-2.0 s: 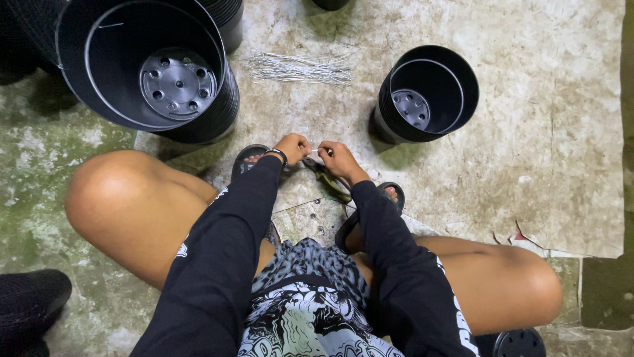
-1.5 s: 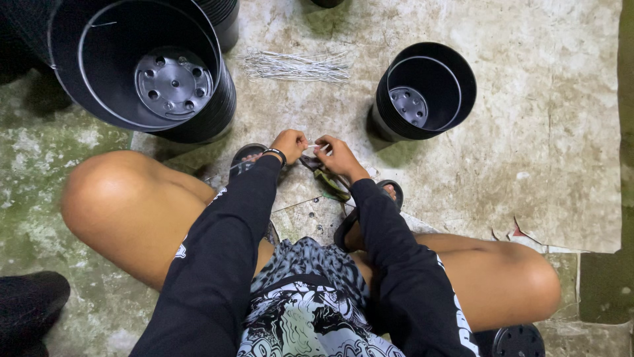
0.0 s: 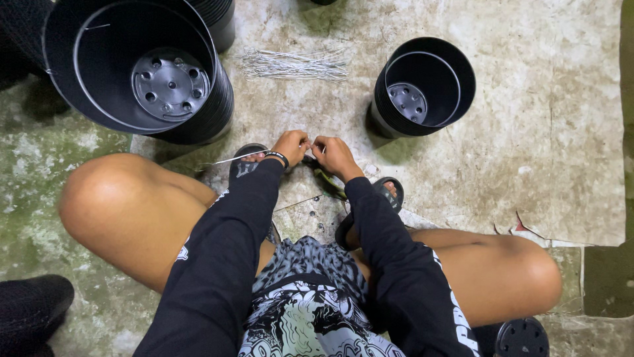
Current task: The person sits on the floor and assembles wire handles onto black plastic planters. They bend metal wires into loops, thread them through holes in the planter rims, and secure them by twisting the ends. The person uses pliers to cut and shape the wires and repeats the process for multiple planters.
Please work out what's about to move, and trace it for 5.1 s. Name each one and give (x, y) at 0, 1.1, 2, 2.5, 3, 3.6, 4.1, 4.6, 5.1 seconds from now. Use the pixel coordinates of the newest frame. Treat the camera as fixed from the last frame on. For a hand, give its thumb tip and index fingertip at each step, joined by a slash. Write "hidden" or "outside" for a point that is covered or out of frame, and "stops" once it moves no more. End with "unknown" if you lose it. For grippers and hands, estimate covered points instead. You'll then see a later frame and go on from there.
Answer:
three-strand wire hanger: (267, 152) (269, 162) (330, 151) (302, 73) (332, 50) (360, 96) (362, 103) stops
left hand: (310, 143)/(307, 143) (311, 145)/(311, 145) (314, 144)/(314, 146) (309, 54)/(323, 21) (337, 27)/(347, 8) (362, 96)/(363, 77) (357, 106)/(358, 98) (358, 104)/(359, 94) (361, 108)/(356, 95)
right hand: (313, 147)/(315, 146) (309, 144)/(313, 146) (356, 150)/(361, 153) (307, 141)/(310, 149) (325, 128)/(344, 118) (367, 89)/(369, 88) (372, 98)/(371, 102) stops

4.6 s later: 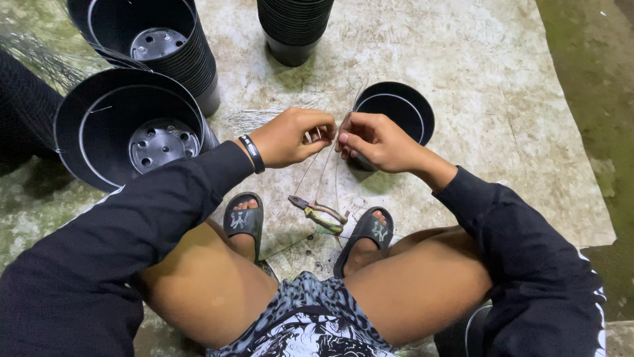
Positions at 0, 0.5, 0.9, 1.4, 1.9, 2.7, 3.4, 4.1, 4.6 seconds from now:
left hand: (330, 143)/(330, 135) (334, 146)/(328, 136) (331, 142)/(330, 134) (324, 140)/(324, 132) (332, 135)/(333, 124) (331, 126)/(328, 127) (328, 120)/(328, 123) (329, 117)/(336, 104) (334, 128)/(345, 110)

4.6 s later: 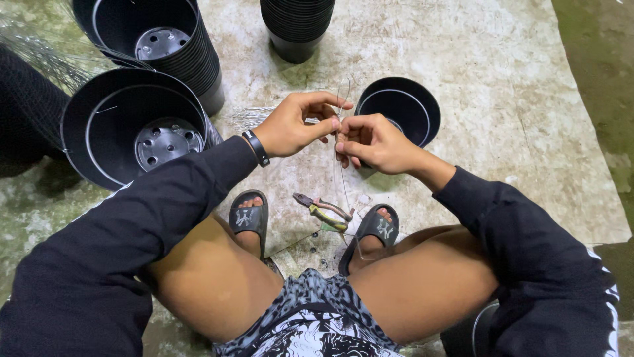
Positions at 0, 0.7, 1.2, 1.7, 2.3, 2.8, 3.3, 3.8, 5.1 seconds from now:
three-strand wire hanger: (337, 141) (331, 138) (338, 135) (320, 120) (280, 93) (279, 92) (285, 84) (291, 86) (437, 10)
left hand: (337, 125)/(348, 106) (333, 125)/(346, 107) (338, 119)/(344, 108) (317, 88)/(314, 93) (260, 47)/(261, 55) (263, 54)/(261, 62) (264, 41)/(264, 47) (275, 46)/(277, 43) (372, 136)/(376, 137)
right hand: (338, 145)/(341, 150) (349, 141)/(355, 141) (344, 125)/(342, 126) (346, 146)/(347, 146) (371, 163)/(364, 173) (366, 171)/(371, 171) (375, 145)/(378, 145) (372, 158)/(373, 163) (444, 70)/(441, 75)

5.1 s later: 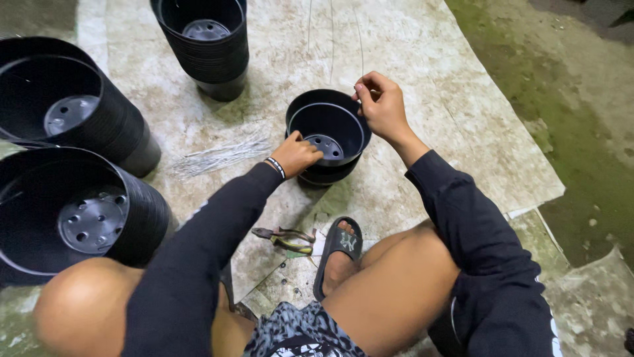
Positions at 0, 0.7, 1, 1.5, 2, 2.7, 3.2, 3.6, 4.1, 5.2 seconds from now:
three-strand wire hanger: (335, 35) (314, 27) (309, 25) (301, 25) (276, 40) (268, 61) (265, 73) (261, 70) (274, 54) (277, 55)
black plastic planter: (328, 131) (308, 209) (284, 191) (277, 189) (278, 189) (252, 204) (255, 204) (254, 206) (266, 200) (268, 201)
left hand: (313, 156)/(318, 157) (243, 282)/(258, 272) (242, 287)/(256, 269) (257, 277)/(267, 250) (179, 118)/(196, 112) (195, 156)/(201, 159) (198, 149)/(205, 155) (197, 151)/(204, 155) (220, 177)/(218, 180) (219, 181)/(215, 181)
right hand: (357, 85)/(356, 89) (360, 99)/(356, 101) (360, 100)/(357, 100) (362, 105)/(360, 107) (367, 125)/(367, 129) (362, 166)/(360, 162) (348, 184)/(347, 181) (351, 173)/(348, 173) (335, 139)/(331, 142) (334, 129)/(327, 124)

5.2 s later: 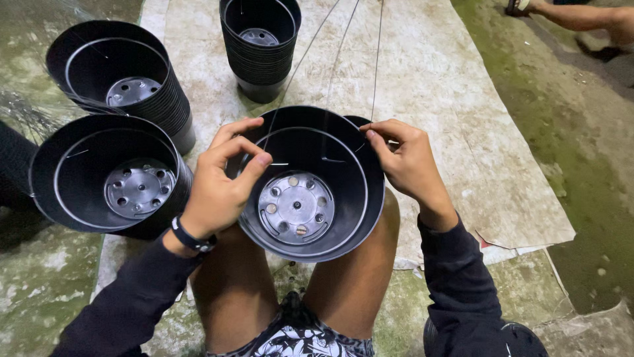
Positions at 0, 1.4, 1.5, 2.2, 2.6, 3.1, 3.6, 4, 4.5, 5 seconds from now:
three-strand wire hanger: (335, 61) (342, 58) (340, 58) (283, 57) (293, 110) (298, 112) (297, 113) (288, 97) (285, 102) (286, 107)
black plastic planter: (307, 184) (309, 187) (309, 185) (317, 173) (310, 209) (315, 210) (314, 211) stops
left hand: (267, 161)/(263, 162) (274, 153)/(269, 158) (267, 153)/(261, 154) (237, 131)/(236, 131) (283, 165)/(280, 164) (292, 175)/(290, 171) (288, 177)/(285, 173) (297, 188)/(286, 159) (311, 208)/(309, 191) (304, 211)/(299, 198)
right hand: (370, 133)/(364, 129) (358, 142)/(370, 120) (361, 135)/(379, 113) (271, 210)/(284, 199) (345, 212)/(346, 193) (351, 220)/(351, 206) (347, 220)/(347, 208) (352, 226)/(354, 213) (342, 219)/(343, 201) (316, 223)/(321, 212)

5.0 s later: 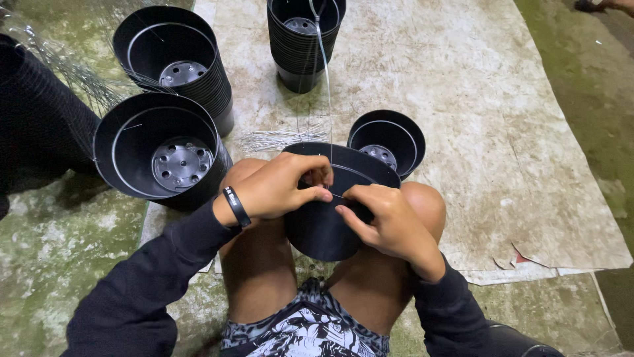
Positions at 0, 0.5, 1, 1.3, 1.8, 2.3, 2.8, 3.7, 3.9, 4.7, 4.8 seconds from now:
three-strand wire hanger: (322, 94) (317, 95) (313, 96) (304, 98) (318, 94) (314, 95) (321, 92) (310, 95) (303, 97) (317, 31) (321, 29)
black plastic planter: (339, 202) (338, 201) (338, 202) (327, 203) (325, 204) (326, 203) (327, 202) (327, 201) (330, 201) (383, 86) (386, 81)
left hand: (330, 198)/(326, 185) (325, 203)/(319, 205) (331, 201)/(325, 199) (334, 204)/(325, 199) (335, 204)/(327, 200) (330, 205)/(328, 200) (333, 203)/(326, 202) (331, 209)/(342, 189) (328, 216)/(337, 204) (336, 95)/(328, 93) (333, 90)/(320, 77)
right hand: (340, 211)/(346, 201) (338, 215)/(345, 207) (338, 212)/(346, 205) (338, 182)/(337, 169) (340, 175)/(341, 178) (342, 185)/(343, 184) (340, 170)/(340, 172) (343, 197)/(338, 175) (363, 230)/(356, 204) (354, 134)/(360, 134) (355, 129)/(357, 128)

